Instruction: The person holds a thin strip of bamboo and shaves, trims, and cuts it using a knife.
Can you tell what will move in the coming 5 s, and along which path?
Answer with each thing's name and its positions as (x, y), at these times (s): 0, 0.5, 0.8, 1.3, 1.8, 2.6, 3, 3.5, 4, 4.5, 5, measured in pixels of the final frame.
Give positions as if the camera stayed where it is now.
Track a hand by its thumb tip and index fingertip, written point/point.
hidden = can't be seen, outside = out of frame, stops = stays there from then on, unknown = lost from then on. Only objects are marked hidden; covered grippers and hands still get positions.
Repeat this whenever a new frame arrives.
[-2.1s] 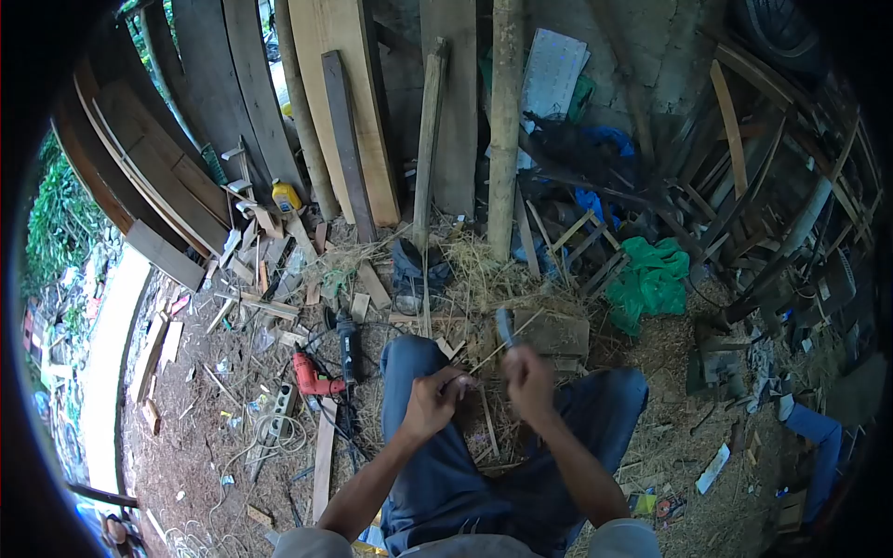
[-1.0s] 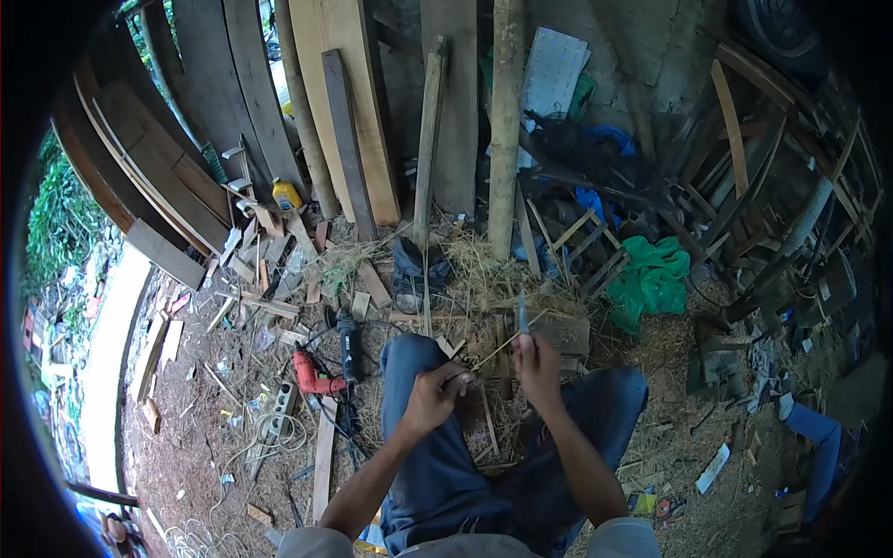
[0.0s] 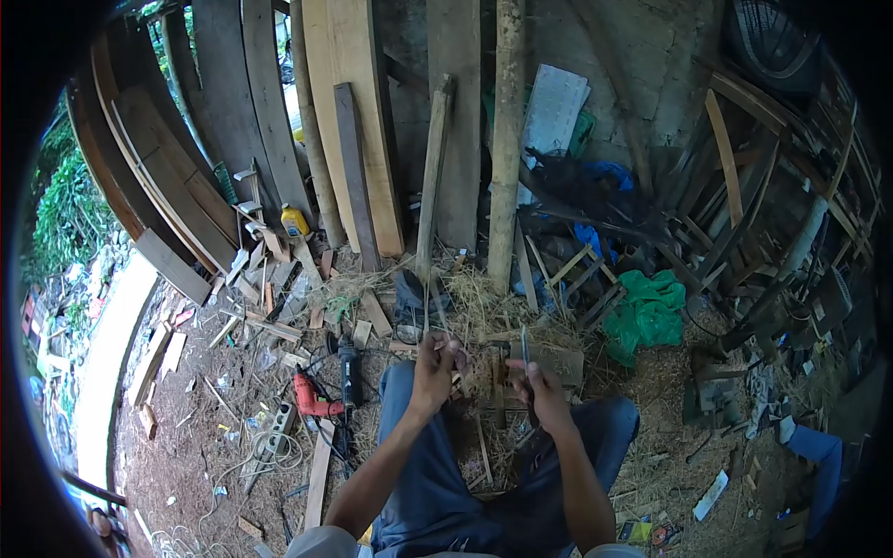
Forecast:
knife with black handle: (527, 368) (518, 365) (539, 353) (490, 382) (539, 351) (557, 349) (559, 357) (565, 352) (543, 359) (533, 360) (531, 369)
thin bamboo strip: (444, 321) (507, 360) (506, 369) (493, 363) (500, 368) (501, 367) (507, 376) (519, 336) (528, 335) (527, 346) (538, 347)
left hand: (447, 340)/(449, 343) (487, 394)/(487, 394) (480, 402)/(481, 400) (468, 395)/(467, 390) (470, 401)/(469, 397) (462, 403)/(464, 397) (472, 401)/(474, 395) (518, 356)/(518, 351) (519, 312)/(514, 311) (523, 320)/(521, 319) (528, 326)/(526, 327)
right hand: (535, 362)/(511, 365) (517, 370)/(523, 352) (540, 356)/(544, 346) (491, 386)/(499, 372) (547, 349)/(554, 345) (548, 353)/(557, 345) (537, 355)/(537, 359) (540, 352)/(542, 347) (529, 363)/(536, 357) (527, 363)/(531, 357) (527, 373)/(530, 377)

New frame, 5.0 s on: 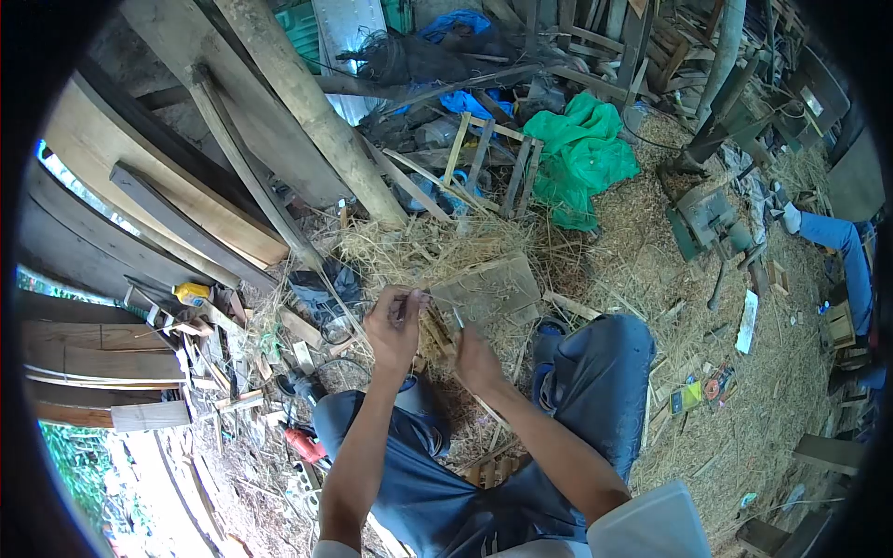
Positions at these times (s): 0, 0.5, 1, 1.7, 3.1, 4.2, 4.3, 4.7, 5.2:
knife with black handle: (462, 326) (448, 323) (441, 331) (445, 328) (470, 328) (469, 336) (461, 332) (444, 326) (455, 330)
thin bamboo strip: (444, 315) (438, 322) (427, 325) (433, 325) stops
left hand: (414, 295)/(413, 298) (416, 296)/(412, 300) (403, 301)/(400, 306) (408, 301)/(405, 308) (409, 302)/(406, 306) (418, 300)/(409, 306) (413, 301)/(405, 306) stops

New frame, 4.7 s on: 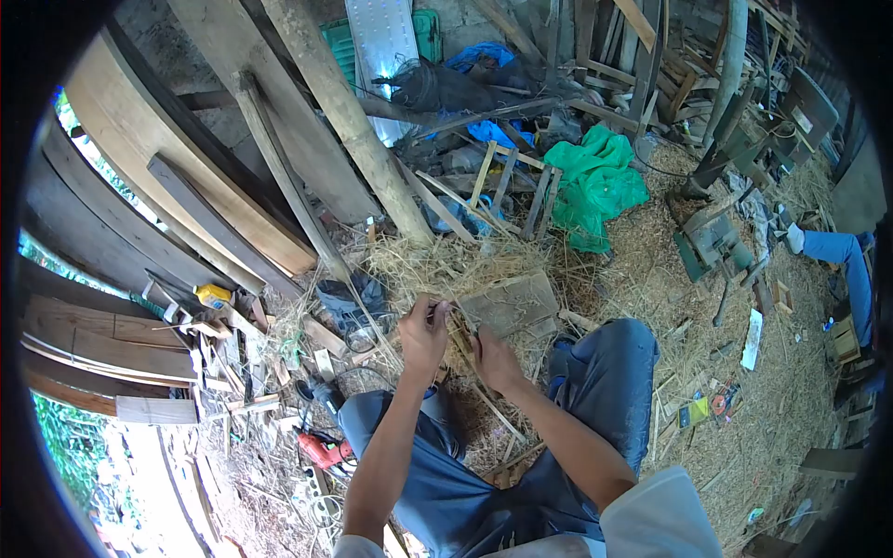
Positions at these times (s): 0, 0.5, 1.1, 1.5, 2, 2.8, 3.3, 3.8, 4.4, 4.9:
knife with black handle: (473, 329) (482, 335) (492, 347) (481, 336) (489, 343) (469, 310) (485, 317) (494, 319) (444, 473) (498, 429)
thin bamboo strip: (463, 326) (468, 329) (467, 331) (467, 329) (461, 328) (393, 312) (405, 375) (430, 394) (456, 456) (429, 462)
left hand: (443, 304)/(435, 309) (448, 306)/(437, 310) (440, 307)/(437, 310) (443, 306)/(441, 306) (435, 305)/(431, 308) (418, 326)/(416, 320) (333, 407)/(336, 403) (433, 459)/(441, 448) (429, 507)/(426, 499) (411, 510)/(409, 503)
right hand: (477, 340)/(484, 338) (486, 351)/(491, 343) (491, 354)/(498, 354) (482, 348)/(489, 347) (491, 355)/(495, 352) (457, 331)/(462, 339) (473, 341)/(476, 344) (491, 337)/(484, 332) (453, 480)/(441, 475) (499, 435)/(487, 419)

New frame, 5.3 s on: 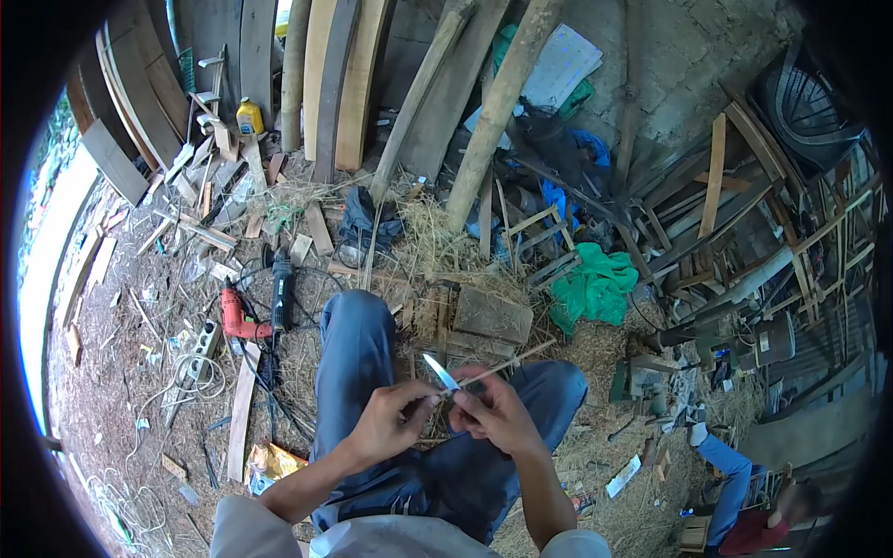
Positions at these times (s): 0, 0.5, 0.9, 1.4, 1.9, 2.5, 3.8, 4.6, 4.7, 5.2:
knife with black handle: (453, 386) (512, 365) (464, 374) (572, 348) (476, 374) (494, 360) (548, 342) (540, 345) (567, 350) (512, 351)
thin bamboo strip: (495, 368) (490, 376) (491, 360) (464, 373) (489, 372) (473, 350) (459, 375) (470, 379) (456, 363) (477, 376)
left hand: (429, 402)/(434, 392) (439, 410)/(445, 410) (437, 394)/(440, 395) (410, 403)/(414, 406) (435, 406)/(440, 404) (423, 386)/(427, 382) (416, 396)/(418, 390) (419, 403)/(424, 398) (400, 396)/(404, 390) (425, 401)/(428, 399)
right hand: (463, 390)/(458, 387) (509, 375)/(503, 378) (474, 377)/(465, 371) (573, 347)/(563, 345) (484, 382)/(473, 383) (497, 365)/(488, 360) (544, 348)/(530, 348) (545, 352)/(529, 354) (563, 348)/(548, 348) (515, 360)/(500, 359)

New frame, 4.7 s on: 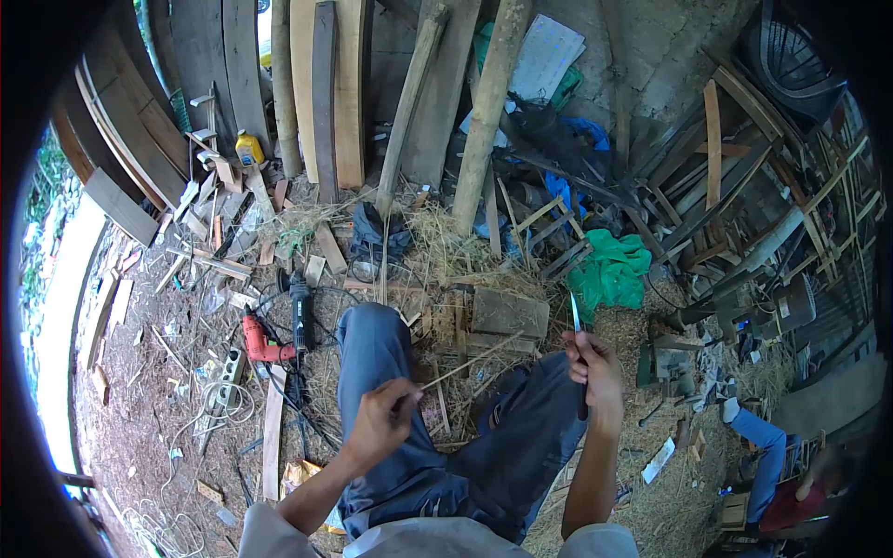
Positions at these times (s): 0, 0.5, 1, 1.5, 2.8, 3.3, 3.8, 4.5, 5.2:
knife with black handle: (579, 339) (523, 346) (509, 367) (521, 355) (466, 382) (509, 367) (466, 364) (523, 339) (549, 336)
thin bamboo strip: (467, 363) (489, 373) (490, 351) (489, 363) (501, 355) (490, 363) (493, 344) (499, 362) (486, 344)
left hand: (417, 399)/(420, 393) (441, 402)/(443, 400) (444, 388)/(445, 387) (447, 399)/(445, 396) (449, 393)/(452, 392) (449, 404)/(448, 404) (446, 387)/(449, 390) (457, 400)/(455, 398) (441, 383)/(440, 380)
right hand: (574, 337)/(560, 339) (527, 353)/(512, 355) (510, 370)/(500, 368) (517, 360)/(510, 352) (476, 383)/(465, 381) (505, 368)/(498, 364) (470, 371)/(458, 367) (530, 341)/(523, 347) (546, 337)/(534, 331)

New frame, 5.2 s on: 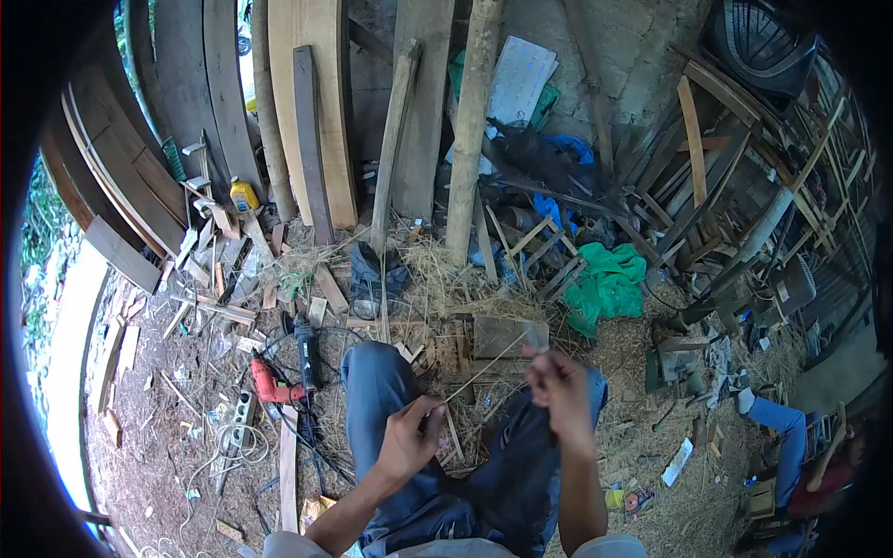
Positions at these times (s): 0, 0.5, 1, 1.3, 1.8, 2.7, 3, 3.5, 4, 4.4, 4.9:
knife with black handle: (541, 357) (521, 365) (489, 383) (475, 391) (527, 363) (525, 347) (559, 333) (510, 364) (474, 397) (518, 364) (546, 358)
thin bamboo strip: (481, 371) (494, 377) (501, 367) (506, 368) (498, 391) (484, 380) (470, 377) (480, 361) (505, 369) (501, 376) (496, 386)
left hand: (442, 411)/(441, 409) (446, 416)/(448, 412) (454, 411)/(454, 406) (455, 415)/(458, 407) (452, 426)/(453, 423) (443, 419)/(444, 415) (425, 415)/(424, 412) (436, 409)/(439, 410) (456, 414)/(458, 415) (451, 422)/(452, 417) (451, 424)/(453, 420)
right hand: (538, 358)/(526, 354) (522, 358)/(509, 361) (492, 388)/(479, 389) (486, 388)/(483, 397) (530, 369)/(522, 375) (528, 352)/(521, 357) (559, 330)/(550, 338) (514, 368)/(497, 351) (482, 396)/(470, 398) (518, 371)/(504, 371) (538, 365)/(526, 367)

